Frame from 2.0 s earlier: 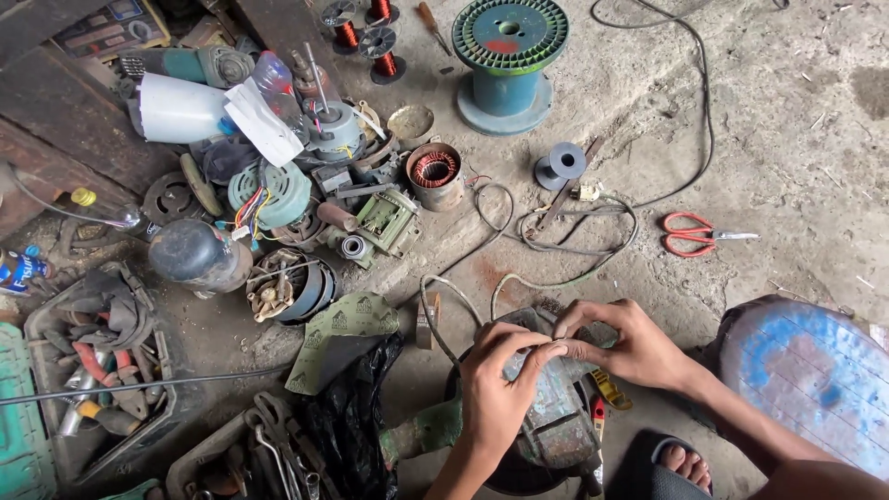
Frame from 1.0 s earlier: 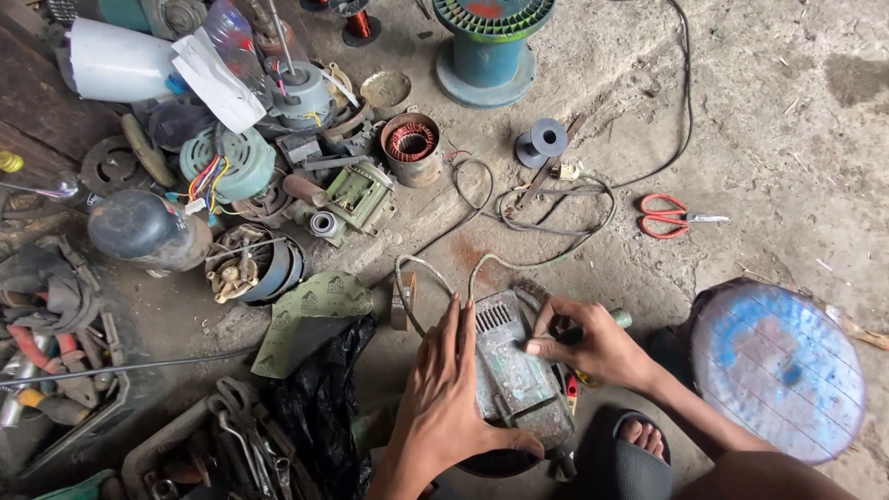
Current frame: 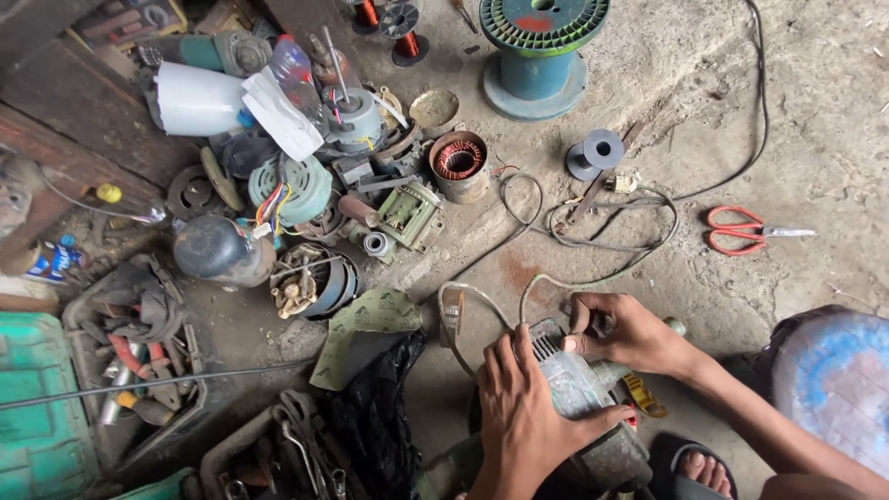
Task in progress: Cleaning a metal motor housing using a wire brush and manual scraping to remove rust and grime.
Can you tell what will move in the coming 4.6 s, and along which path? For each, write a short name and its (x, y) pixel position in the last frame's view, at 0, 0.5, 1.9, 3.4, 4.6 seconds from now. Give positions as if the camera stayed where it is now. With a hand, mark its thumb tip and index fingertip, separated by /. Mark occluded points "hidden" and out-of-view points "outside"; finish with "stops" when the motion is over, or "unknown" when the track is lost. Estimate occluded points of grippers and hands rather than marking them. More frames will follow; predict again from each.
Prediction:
left hand: (632, 412)/(520, 332) (624, 410)/(521, 326) (610, 407)/(501, 323) (613, 399)/(510, 322) (615, 398)/(514, 319)
right hand: (564, 355)/(586, 348) (568, 372)/(594, 368) (563, 361)/(565, 347) (557, 350)/(563, 333) (570, 355)/(573, 339)

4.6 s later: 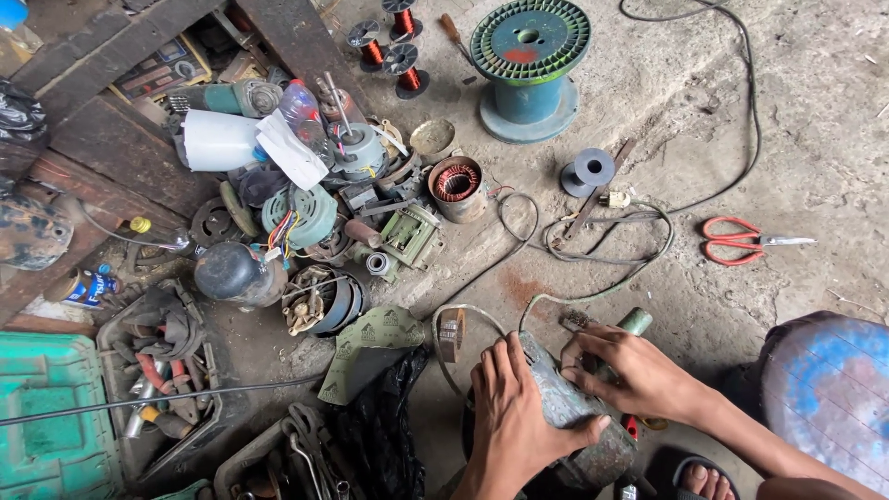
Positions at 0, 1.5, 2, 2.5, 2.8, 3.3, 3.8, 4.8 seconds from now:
gray-green metal motor housing: (565, 410) (568, 409) (571, 412) (574, 402) (576, 396) stops
right hand: (569, 377)/(572, 361) (556, 365)/(560, 353) (561, 373)/(569, 355) (570, 365)/(571, 347) (571, 363)/(573, 345) (587, 377)/(584, 360) (573, 364)/(572, 347) (570, 363)/(571, 346)

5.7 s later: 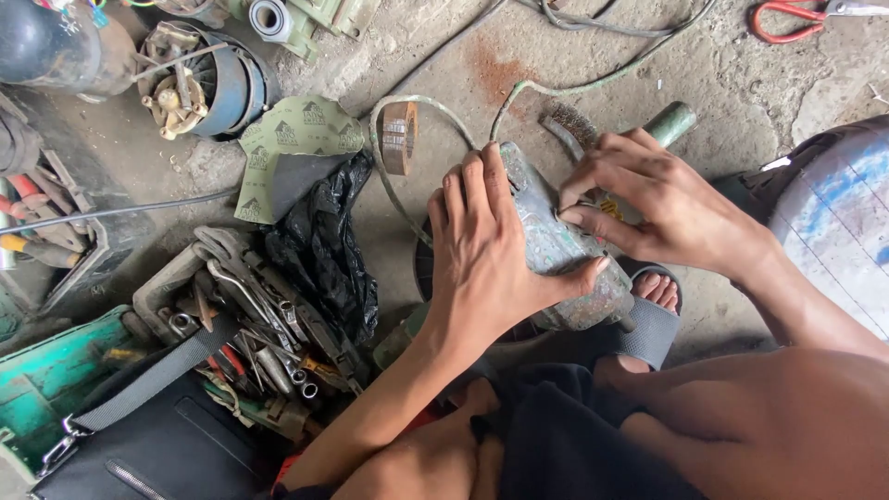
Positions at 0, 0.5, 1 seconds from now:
right hand: (572, 217)/(568, 199) (546, 188)/(549, 169) (556, 140)/(569, 127)

